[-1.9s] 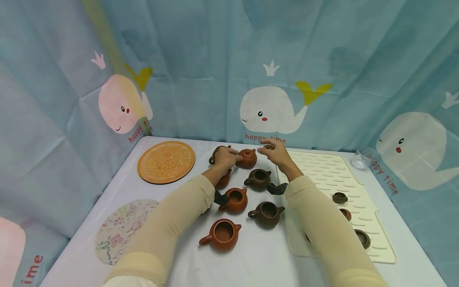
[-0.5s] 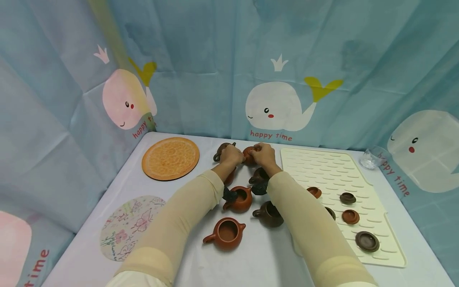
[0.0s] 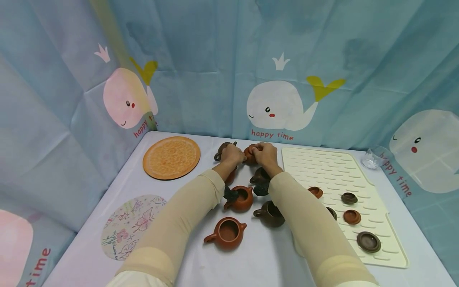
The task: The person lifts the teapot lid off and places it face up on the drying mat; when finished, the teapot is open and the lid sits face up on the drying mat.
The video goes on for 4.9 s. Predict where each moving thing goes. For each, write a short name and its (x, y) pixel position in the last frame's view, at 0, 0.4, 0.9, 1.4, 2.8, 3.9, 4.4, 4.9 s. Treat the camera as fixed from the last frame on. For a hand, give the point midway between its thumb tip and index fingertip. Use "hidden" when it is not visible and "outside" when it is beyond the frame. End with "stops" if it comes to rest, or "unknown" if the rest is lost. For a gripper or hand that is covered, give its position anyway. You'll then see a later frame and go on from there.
reddish-brown clay teapot lid: (252, 149) (254, 147) (255, 146) (257, 145) (274, 148) (312, 162) (324, 166) (334, 172)
right hand: (250, 147) (253, 149) (253, 144) (251, 144) (267, 149) (305, 163) (318, 167) (328, 173)

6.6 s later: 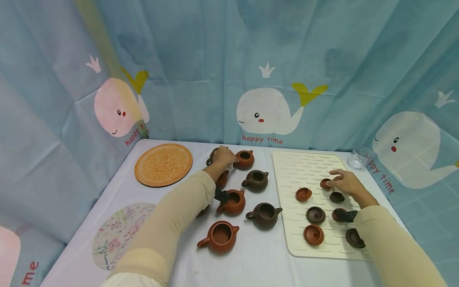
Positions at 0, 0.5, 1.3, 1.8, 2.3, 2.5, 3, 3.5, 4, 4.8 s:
left hand: (230, 160) (227, 147) (206, 151) (206, 158) stops
right hand: (326, 178) (324, 171) (299, 154) (270, 148) (239, 148) (230, 149) (218, 149) (213, 149) (213, 149) (214, 152)

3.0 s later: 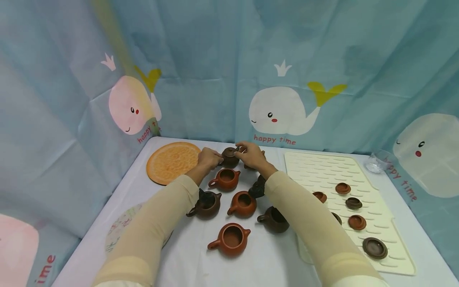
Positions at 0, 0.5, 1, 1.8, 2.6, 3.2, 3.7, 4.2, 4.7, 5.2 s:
dark brown clay teapot lid: (229, 152) (228, 152) (228, 152) (228, 151) (229, 148) (232, 147) (237, 148) (244, 146) (262, 146) (289, 145)
right hand: (230, 149) (224, 148) (224, 149) (225, 152) (226, 150) (231, 146) (230, 144) (238, 145) (256, 147) (284, 147)

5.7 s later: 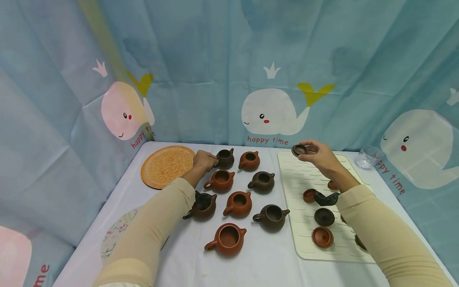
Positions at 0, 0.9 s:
dark brown clay teapot lid: (299, 150) (307, 166)
right hand: (296, 150) (304, 167)

